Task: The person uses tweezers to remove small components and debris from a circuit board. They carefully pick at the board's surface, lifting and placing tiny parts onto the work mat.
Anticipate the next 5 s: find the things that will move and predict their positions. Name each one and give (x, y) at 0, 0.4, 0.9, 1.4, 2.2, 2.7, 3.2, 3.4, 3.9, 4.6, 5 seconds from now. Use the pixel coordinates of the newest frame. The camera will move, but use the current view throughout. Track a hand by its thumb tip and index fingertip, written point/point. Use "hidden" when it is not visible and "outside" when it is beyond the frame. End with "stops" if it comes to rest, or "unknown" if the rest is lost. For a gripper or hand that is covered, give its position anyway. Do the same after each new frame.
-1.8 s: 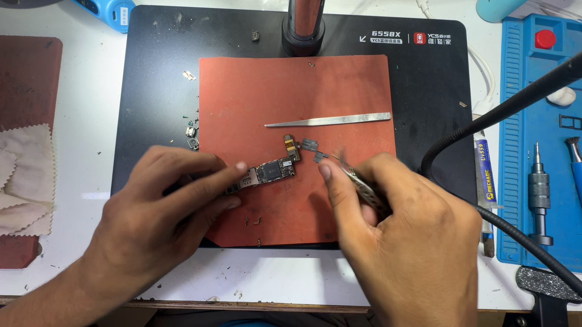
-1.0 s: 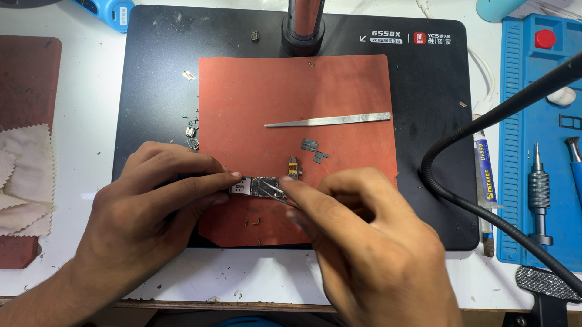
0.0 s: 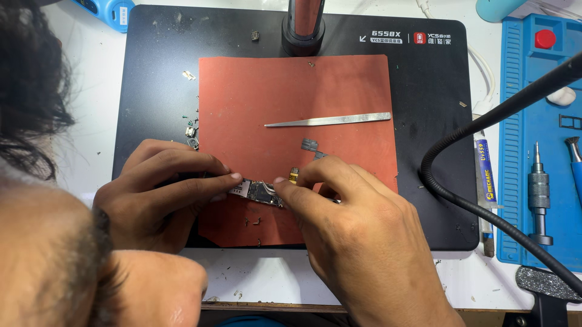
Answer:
narrow phone circuit board: (247, 190) (247, 188) (247, 188) (247, 188) (247, 188) (247, 189) (241, 204) (231, 205) stops
curved metal tweezers: (281, 195) (276, 197) (291, 203) (304, 205) (291, 207) (281, 193) (294, 203) (277, 216) (254, 215) (249, 214) hidden
left hand: (213, 190)/(236, 175) (199, 197)/(237, 179) (209, 191)/(235, 177) (205, 193)/(237, 179) (199, 197)/(233, 177) (209, 210)/(235, 179) (200, 231)/(231, 185) (202, 234)/(228, 187) (213, 228)/(221, 187) (229, 233)/(228, 197) (225, 224)/(232, 201)
right hand: (299, 202)/(281, 187) (289, 205)/(283, 197) (281, 210)/(277, 193) (282, 206)/(280, 192) (284, 210)/(280, 195) (284, 199)/(280, 184) (294, 211)/(287, 186) (287, 230)/(268, 191) (283, 219)/(261, 204) (271, 211)/(258, 206) (270, 207)/(260, 204)

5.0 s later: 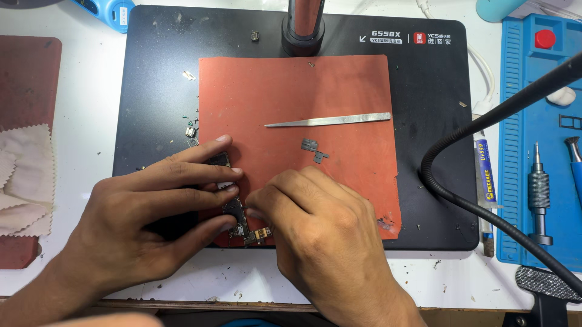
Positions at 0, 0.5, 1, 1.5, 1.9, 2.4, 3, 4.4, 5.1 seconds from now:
left hand: (225, 224)/(233, 202) (233, 237)/(231, 197) (236, 238)/(231, 199) (231, 231)/(232, 197) (216, 213)/(231, 196) stops
right hand: (270, 208)/(260, 204) (245, 216)/(254, 207) (251, 200)/(259, 196) (254, 216)/(256, 207) (251, 216)/(252, 213) (268, 214)/(254, 219) (266, 214)/(252, 213) stops

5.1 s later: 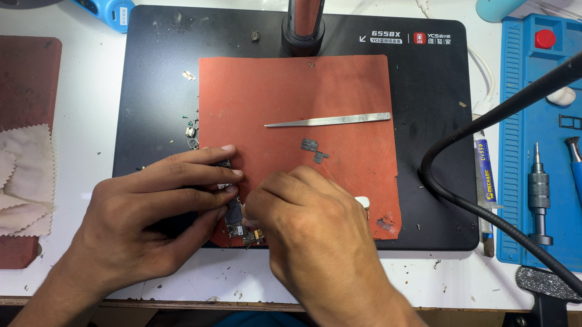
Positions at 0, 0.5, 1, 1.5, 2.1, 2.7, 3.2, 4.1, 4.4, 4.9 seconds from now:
narrow phone circuit board: (232, 204) (232, 204) (232, 205) (231, 206) (234, 206) (243, 202) (225, 247) (251, 182) (251, 184) (255, 181)
curved metal tweezers: (307, 211) (310, 215) (307, 211) (300, 211) (262, 247) (295, 282) hidden hidden hidden hidden
left hand: (220, 212)/(230, 200) (221, 212)/(231, 200) (222, 212)/(230, 203) (217, 210)/(228, 199) (221, 210)/(236, 187) (215, 200)/(239, 178) (180, 250)/(182, 221) (230, 206)/(220, 162) (219, 197)/(214, 163) (226, 197)/(211, 176)
right hand: (265, 214)/(250, 216) (266, 212)/(254, 217) (262, 205)/(250, 199) (246, 219)/(243, 202) (232, 275)/(244, 218) (268, 250)/(273, 226) (294, 272)/(302, 257) outside/(288, 297) outside/(298, 305) outside/(323, 306)

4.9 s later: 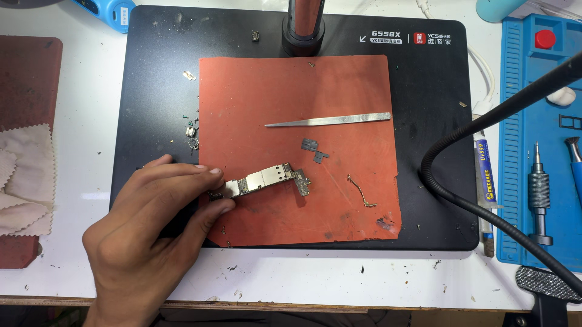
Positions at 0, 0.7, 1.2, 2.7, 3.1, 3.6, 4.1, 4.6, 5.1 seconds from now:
curved metal tweezers: hidden hidden hidden (259, 211) (262, 213) (265, 212) (253, 204) stops
left hand: (226, 198)/(211, 176) (221, 202)/(219, 179) (209, 188)/(208, 182) (224, 220)/(215, 186) (236, 211)/(220, 172) (227, 209)/(224, 192) (230, 214)/(229, 196) (221, 220)/(223, 202) (224, 216)/(225, 198)
right hand: outside/(324, 307) outside/(361, 302) (409, 326)/(394, 298) (257, 221)/(263, 199) (272, 224)/(258, 199) (253, 221)/(254, 201) (252, 213)/(252, 194) (242, 222)/(241, 205) (255, 228)/(246, 204)

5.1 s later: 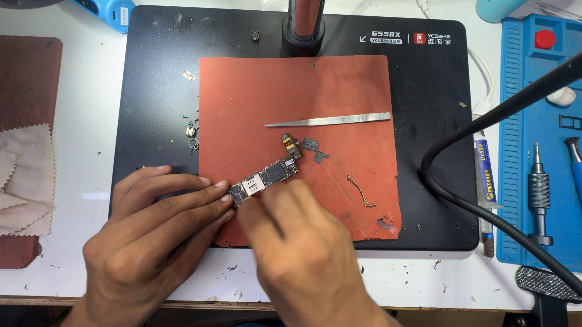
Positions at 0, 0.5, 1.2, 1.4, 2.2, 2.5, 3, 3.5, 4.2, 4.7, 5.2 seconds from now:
narrow phone circuit board: (256, 183) (256, 181) (250, 192) (251, 192) (256, 188) (248, 189) (226, 223) (243, 193) (281, 177) stops
curved metal tweezers: (249, 203) (247, 202) (271, 208) (272, 208) (259, 216) (289, 213) (288, 309) (291, 244) (313, 197) (337, 199) (343, 199)
left hand: (224, 216)/(225, 198) (226, 208)/(225, 189) (227, 209)/(226, 188) (227, 210)/(226, 190) (222, 200)/(223, 181) (216, 195)/(217, 182) (215, 234)/(189, 172) (245, 220)/(252, 174) (260, 189)/(280, 169) stops
right hand: (254, 228)/(246, 204) (247, 211)/(243, 192) (245, 211)/(240, 185) (247, 207)/(247, 191) (261, 227)/(254, 207) (266, 219)/(268, 184) (252, 254)/(256, 228) (272, 266)/(270, 201) (325, 208)/(309, 179) (317, 210)/(299, 188) (312, 211)/(301, 189)

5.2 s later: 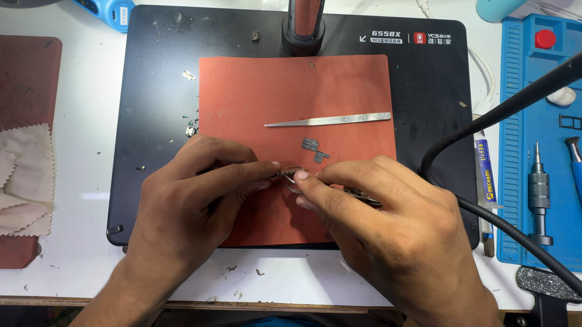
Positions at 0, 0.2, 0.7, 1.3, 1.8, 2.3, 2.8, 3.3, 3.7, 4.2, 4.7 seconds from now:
curved metal tweezers: (341, 192) (344, 193) (347, 195) (296, 186) (299, 189) (318, 173) (321, 171) (310, 197) (300, 191) (294, 188) hidden
left hand: (258, 184)/(275, 167) (259, 184)/(275, 169) (258, 185)/(277, 168) (254, 187)/(275, 170) (249, 190)/(273, 176) (245, 191)/(273, 174) (245, 190)/(273, 173) (256, 181)/(266, 161) (253, 177)/(266, 159) (254, 182)/(268, 164) (246, 184)/(266, 164)
right hand: (310, 204)/(299, 182) (309, 203)/(300, 183) (319, 206)/(302, 184) (315, 193)/(305, 180) (298, 179)/(303, 175) (287, 167)/(322, 183) (298, 161)/(312, 184) (304, 215)/(295, 188) (298, 209)/(301, 176) (298, 208)/(296, 178) (315, 201)/(304, 173)

